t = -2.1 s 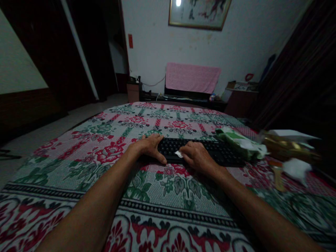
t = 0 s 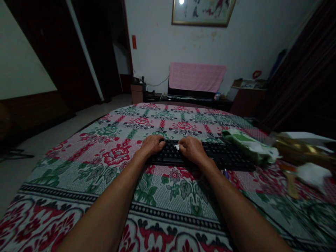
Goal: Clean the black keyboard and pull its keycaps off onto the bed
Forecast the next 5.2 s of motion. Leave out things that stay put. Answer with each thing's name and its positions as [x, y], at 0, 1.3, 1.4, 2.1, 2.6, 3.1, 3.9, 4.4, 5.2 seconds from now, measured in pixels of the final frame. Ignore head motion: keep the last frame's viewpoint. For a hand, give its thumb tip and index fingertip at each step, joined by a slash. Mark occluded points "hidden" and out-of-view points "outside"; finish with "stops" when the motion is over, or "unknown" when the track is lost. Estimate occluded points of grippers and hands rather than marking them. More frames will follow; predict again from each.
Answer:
small white cleaning wipe: [177, 146] [180, 145] [178, 146] [177, 144] [175, 141] [180, 143] [181, 140] stops
left hand: [164, 143]/[164, 142] [166, 145]/[166, 145] [165, 144]/[164, 144] [177, 144]/[177, 141] [174, 139]/[176, 138] [178, 143]/[177, 145] [178, 143]/[175, 148] [178, 138]/[176, 141] [179, 143]/[182, 131]
right hand: [181, 145]/[179, 145] [184, 144]/[183, 144] [182, 145]/[180, 144] [181, 142]/[179, 141] [181, 143]/[177, 138] [185, 138]/[184, 137] [183, 136]/[183, 133] [183, 137]/[183, 136] [183, 135]/[183, 136]

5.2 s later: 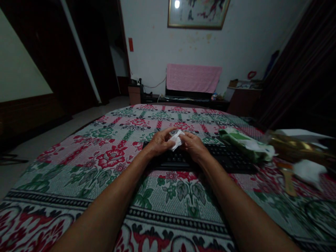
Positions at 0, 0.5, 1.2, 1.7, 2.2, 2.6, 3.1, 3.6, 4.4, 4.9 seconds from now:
small white cleaning wipe: [176, 139] [175, 136] [171, 141] [176, 145] [177, 143] [176, 144] [173, 144] [170, 143] stops
left hand: [175, 143]/[178, 131] [173, 138]/[173, 138] [168, 141]/[170, 143] [170, 147]/[175, 149] [172, 145]/[177, 148] [171, 146]/[176, 148] [168, 145]/[173, 147] [165, 144]/[170, 146] [161, 144]/[167, 145] [163, 146]/[167, 148]
right hand: [179, 135]/[179, 136] [176, 138]/[175, 135] [187, 142]/[182, 140] [187, 144]/[183, 143] [188, 145]/[182, 143] [188, 145]/[182, 143] [187, 146]/[182, 143] [183, 146]/[178, 145] stops

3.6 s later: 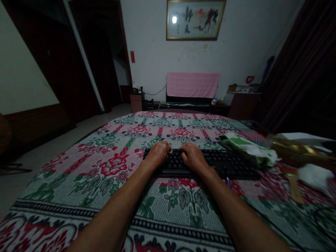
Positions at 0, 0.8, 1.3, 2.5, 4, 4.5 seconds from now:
small white cleaning wipe: [171, 150] [168, 149] [169, 151] [171, 154] [174, 161] [176, 156]
left hand: [167, 151]/[172, 152] [163, 150]/[168, 151] [164, 153]/[168, 155] [166, 156]/[170, 158] [170, 160]/[175, 163] [175, 156]/[176, 155]
right hand: [184, 152]/[179, 151] [184, 152]/[180, 151] [184, 153]/[180, 151] [182, 160]/[178, 154] [183, 161]/[178, 155] [179, 162]/[175, 156]

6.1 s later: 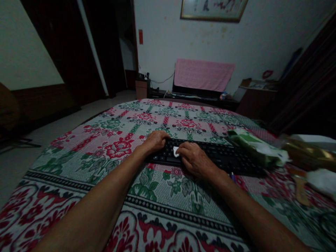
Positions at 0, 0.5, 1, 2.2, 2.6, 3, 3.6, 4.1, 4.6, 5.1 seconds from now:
small white cleaning wipe: [176, 151] [175, 153] [176, 153] [171, 157] [179, 156] [174, 148] [171, 141] [172, 142] [171, 141] [176, 138]
right hand: [183, 156]/[177, 155] [181, 159]/[175, 157] [181, 159]/[176, 157] [178, 162]/[172, 161] [187, 160]/[181, 159] [179, 151]/[174, 150] [177, 146]/[172, 144] [177, 146]/[172, 143] [177, 145]/[172, 141] [180, 143]/[176, 141]

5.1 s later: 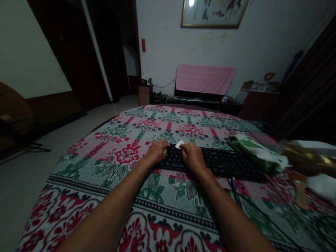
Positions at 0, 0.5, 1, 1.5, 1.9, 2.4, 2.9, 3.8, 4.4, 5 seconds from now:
small white cleaning wipe: [180, 144] [176, 147] [179, 146] [174, 145] [174, 145] [171, 146] [174, 151] [172, 153] [170, 157] [168, 160]
left hand: [164, 149]/[170, 147] [175, 150]/[179, 148] [174, 148]/[178, 149] [170, 148]/[174, 148] [170, 148]/[175, 149] [167, 149]/[172, 150] [170, 152]/[174, 153] [168, 154]/[171, 154] [165, 156]/[170, 157] [164, 160]/[168, 161]

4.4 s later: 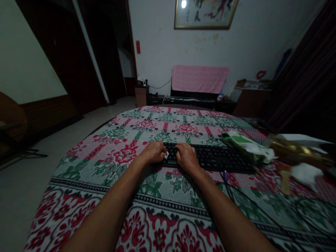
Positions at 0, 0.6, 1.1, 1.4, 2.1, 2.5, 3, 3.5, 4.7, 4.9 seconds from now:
small white cleaning wipe: [166, 155] [165, 158] [162, 161] [160, 155] [166, 150] [166, 146] [166, 142] [162, 146] [161, 144] [161, 143]
left hand: [162, 154]/[167, 156] [161, 158]/[165, 159] [158, 161]/[161, 163] [158, 156]/[161, 157] [165, 152]/[164, 153] [164, 148]/[166, 150] [165, 142]/[166, 144] [160, 146]/[161, 149] [159, 143]/[161, 146] [158, 143]/[160, 144]

